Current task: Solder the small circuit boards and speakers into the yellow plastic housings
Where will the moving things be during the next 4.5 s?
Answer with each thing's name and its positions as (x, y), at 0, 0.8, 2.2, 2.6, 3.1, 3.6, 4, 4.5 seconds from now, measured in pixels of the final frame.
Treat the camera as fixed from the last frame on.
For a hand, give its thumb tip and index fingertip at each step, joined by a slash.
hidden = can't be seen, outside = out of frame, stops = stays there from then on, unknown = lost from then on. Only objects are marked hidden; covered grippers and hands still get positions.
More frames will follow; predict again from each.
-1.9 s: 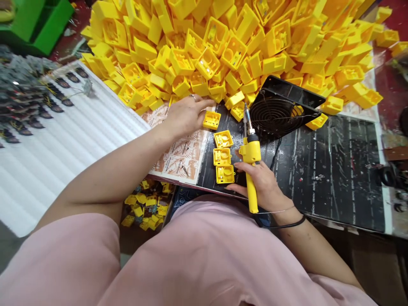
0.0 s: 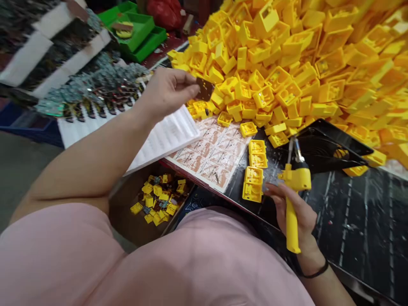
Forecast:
yellow soldering iron with solder feeder: (295, 183) (317, 192) (317, 229) (298, 227) (297, 227) (317, 227) (317, 231) hidden
small circuit board with wired speaker: (169, 93) (278, 180) hidden hidden hidden hidden hidden hidden
right hand: (271, 194)/(276, 184) (272, 194)/(282, 188) (304, 226)/(318, 213) (286, 227)/(297, 234) (287, 226)/(297, 234) (302, 225)/(313, 219) (312, 235)/(318, 233) unknown

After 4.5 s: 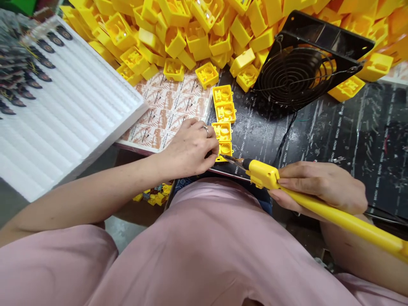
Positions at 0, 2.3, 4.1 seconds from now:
yellow soldering iron with solder feeder: hidden (281, 149) (270, 141)
bunch of circuit boards with speakers: hidden outside (175, 83)
left hand: (214, 151)/(210, 155) outside (154, 112)/(156, 116)

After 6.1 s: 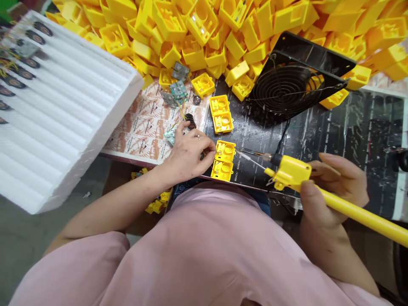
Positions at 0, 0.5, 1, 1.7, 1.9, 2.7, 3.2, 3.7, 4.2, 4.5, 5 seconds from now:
yellow soldering iron with solder feeder: (301, 179) (267, 188) (272, 188) (281, 178) (274, 177) (264, 176) (285, 148) (242, 105) (242, 107) (253, 108) (237, 101)
yellow plastic housing: (223, 122) (223, 122) (223, 122) (223, 122) (223, 122) (223, 122) (223, 122) (222, 123) (229, 134) (228, 140) (228, 139)
small circuit board with wired speaker: (170, 136) (170, 136) (170, 136) (170, 136) (170, 136) (170, 136) (172, 136) (192, 151) stops
small circuit board with wired speaker: hidden hidden hidden hidden hidden hidden hidden hidden (175, 130) (175, 133) (209, 128)
left hand: (211, 150)/(211, 154) (211, 152)/(210, 156) (212, 152)/(211, 157) (213, 147)/(212, 151) (214, 143)/(214, 147) (215, 144)/(214, 147) (215, 144)/(214, 146) (188, 122)/(187, 116) (175, 117)/(178, 115) (180, 119)/(181, 120) (209, 109)/(203, 115)
right hand: (295, 181)/(317, 161) (255, 189)/(269, 195) (257, 190)/(272, 195) (267, 182)/(284, 170) (260, 181)/(274, 174) (251, 182)/(266, 185) (265, 170)/(276, 138) (225, 131)/(221, 123) (229, 138)/(225, 128) (231, 138)/(229, 125) (206, 142)/(217, 120)

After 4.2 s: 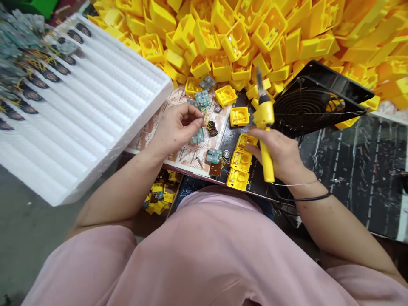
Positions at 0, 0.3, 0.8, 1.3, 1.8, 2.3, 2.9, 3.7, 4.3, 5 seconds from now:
yellow soldering iron with solder feeder: (265, 121) (276, 123) (266, 116) (271, 96) (283, 96) (336, 155) (304, 177) (286, 176) (303, 174) (296, 179)
small circuit board with wired speaker: (198, 135) (196, 138) (232, 137) (235, 124) (244, 123) hidden hidden hidden hidden hidden
left hand: (201, 123)/(202, 121) (204, 125)/(203, 126) (235, 119)/(226, 124) (217, 128)/(218, 98) (226, 121)/(228, 118) (234, 137)/(237, 139) (236, 139)/(233, 140) (236, 138)/(232, 140) (236, 139)/(233, 140) (232, 146)/(230, 148)
right hand: (248, 148)/(245, 137) (251, 148)/(252, 136) (230, 150)/(243, 130) (242, 124)/(247, 112) (251, 126)/(253, 115) (324, 185)/(370, 122) (289, 181)/(310, 170) (274, 178)/(288, 184) (287, 176)/(319, 158) (285, 180)/(298, 188)

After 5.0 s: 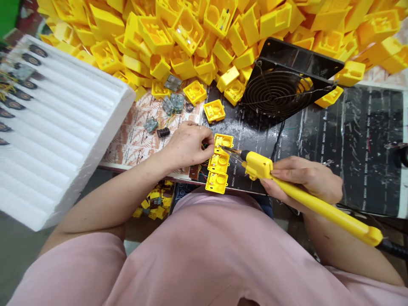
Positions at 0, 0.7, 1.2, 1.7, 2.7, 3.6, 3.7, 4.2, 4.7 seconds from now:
yellow soldering iron with solder feeder: (269, 173) (270, 174) (283, 164) (301, 151) (261, 130) (310, 137) (319, 145) (259, 146) (275, 142)
yellow plastic housing: (214, 111) (214, 111) (215, 111) (221, 129) stops
yellow plastic housing: (195, 92) (195, 92) (195, 92) (200, 91) (220, 108) stops
left hand: (209, 144)/(209, 146) (209, 145)/(209, 147) (212, 127)/(213, 115) (201, 98)/(197, 101) (162, 119)/(160, 118) (211, 124)/(213, 127) (210, 124)/(211, 127) stops

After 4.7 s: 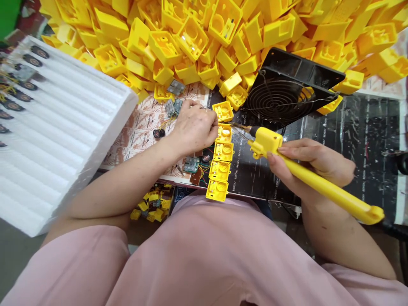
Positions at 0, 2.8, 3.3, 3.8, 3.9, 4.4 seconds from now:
yellow soldering iron with solder feeder: (276, 150) (309, 147) (262, 104) (222, 93) (223, 93) (235, 87)
yellow plastic housing: (222, 111) (222, 111) (222, 111) (220, 119) stops
bunch of circuit boards with speakers: (173, 108) (173, 108) (168, 108) (169, 115) stops
left hand: (213, 126)/(212, 131) (156, 111)/(157, 113) (135, 55)/(126, 42) (168, 142)/(171, 135) (170, 143)/(172, 135) (170, 129)/(177, 117)
right hand: (261, 154)/(269, 158) (302, 179)/(334, 138) (240, 137)/(231, 127) (221, 111)/(210, 111) (222, 112)/(210, 110) (223, 115)/(215, 111)

